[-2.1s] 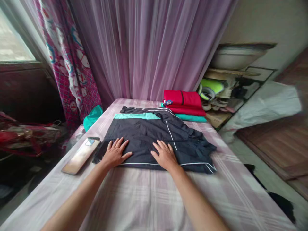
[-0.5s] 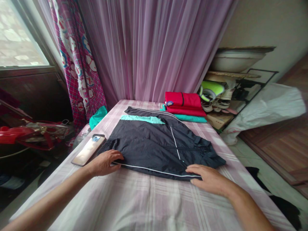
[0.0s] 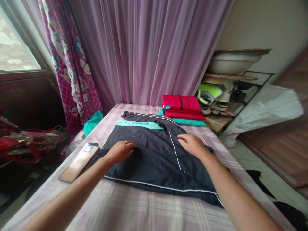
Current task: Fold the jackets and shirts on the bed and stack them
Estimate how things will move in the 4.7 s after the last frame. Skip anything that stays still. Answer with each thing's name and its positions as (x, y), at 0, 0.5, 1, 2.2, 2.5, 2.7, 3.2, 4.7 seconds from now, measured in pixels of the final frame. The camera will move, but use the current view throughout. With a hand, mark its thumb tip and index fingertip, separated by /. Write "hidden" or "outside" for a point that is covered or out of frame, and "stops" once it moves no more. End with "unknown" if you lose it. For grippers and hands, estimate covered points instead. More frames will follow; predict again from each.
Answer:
dark jacket with white piping and teal panel: (152, 156) (150, 152) (151, 152) (155, 156) (153, 158) (152, 158) (151, 158) (155, 161)
left hand: (133, 150)/(136, 147) (129, 124)/(129, 120) (124, 123)/(124, 122) (129, 148)/(131, 143) (138, 157)/(137, 148) unknown
right hand: (180, 139)/(176, 137) (174, 124)/(175, 124) (175, 127)/(177, 126) (172, 143)/(170, 134) (153, 163)/(153, 152) (180, 164)/(177, 154) (151, 163)/(150, 154) (208, 144)/(205, 143)

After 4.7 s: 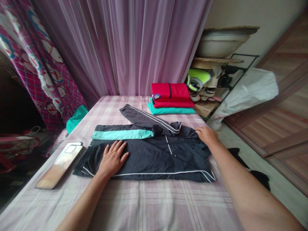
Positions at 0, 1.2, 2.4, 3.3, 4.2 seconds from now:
right hand: (196, 130)/(194, 130) (179, 136)/(181, 130) (200, 146)/(198, 143) (201, 143)/(198, 141) (182, 144)/(183, 137)

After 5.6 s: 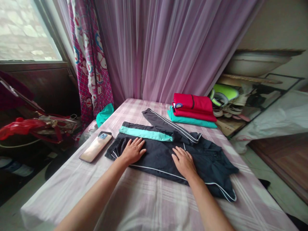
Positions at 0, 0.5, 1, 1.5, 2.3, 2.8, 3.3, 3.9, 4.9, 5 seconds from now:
left hand: (146, 149)/(145, 141) (136, 147)/(134, 140) (145, 147)/(143, 140) (144, 147)/(142, 139) (137, 130)/(132, 124) (137, 131)/(132, 125) (136, 130)/(131, 123) (173, 148)/(181, 149) (129, 133)/(132, 132) (131, 125)/(132, 124)
right hand: (174, 154)/(172, 149) (174, 154)/(172, 149) (175, 155)/(173, 151) (175, 141)/(171, 140) (176, 144)/(171, 142) (180, 123)/(179, 119) (176, 131)/(172, 130) (189, 166)/(183, 166) (194, 142)/(192, 144) (194, 138)/(191, 140)

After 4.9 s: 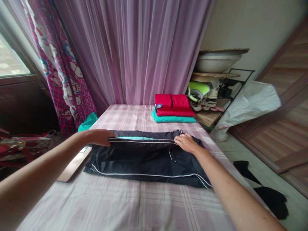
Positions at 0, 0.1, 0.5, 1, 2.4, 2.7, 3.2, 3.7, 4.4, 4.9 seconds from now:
left hand: (109, 143)/(112, 141) (110, 133)/(113, 132) (130, 142)/(131, 137) (151, 151)/(152, 152) (122, 141)/(118, 136) (121, 142)/(116, 140) (130, 139)/(128, 133) stops
right hand: (175, 140)/(174, 142) (174, 136)/(173, 138) (171, 138)/(171, 137) (173, 128)/(172, 129) (160, 143)/(160, 136) (161, 142)/(161, 136) (153, 134)/(155, 130) (177, 133)/(180, 133) (158, 132)/(158, 127) (171, 137)/(171, 133)

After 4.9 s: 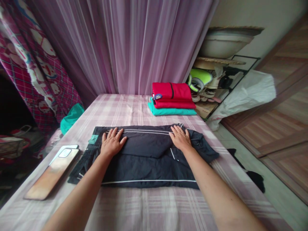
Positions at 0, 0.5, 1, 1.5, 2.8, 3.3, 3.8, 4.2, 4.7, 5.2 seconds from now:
dark jacket with white piping and teal panel: (145, 155) (149, 156) (150, 155) (152, 156) (147, 159) stops
left hand: (125, 137)/(122, 129) (157, 151)/(155, 140) (160, 156)/(158, 145) (160, 157)/(158, 145) (111, 155)/(106, 145) (107, 155)/(106, 146) (108, 156)/(105, 147) (108, 157)/(105, 147) (122, 153)/(123, 144) (121, 140)/(119, 133)
right hand: (171, 132)/(171, 127) (170, 133)/(173, 127) (169, 132)/(172, 124) (162, 136)/(162, 129) (149, 153)/(149, 143) (152, 156)/(149, 153) (153, 156)/(152, 159) (153, 156)/(151, 159) (152, 157)/(150, 157) (152, 158)/(149, 157)

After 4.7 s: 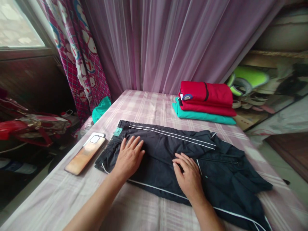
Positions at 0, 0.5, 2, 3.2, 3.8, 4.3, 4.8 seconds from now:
dark jacket with white piping and teal panel: (171, 164) (171, 164) (164, 163) (167, 161) (167, 158) stops
left hand: (143, 151)/(144, 142) (142, 137)/(140, 129) unknown
right hand: (175, 163)/(172, 163) (174, 164)/(170, 162) (206, 131)/(205, 130) (167, 147)/(166, 139) stops

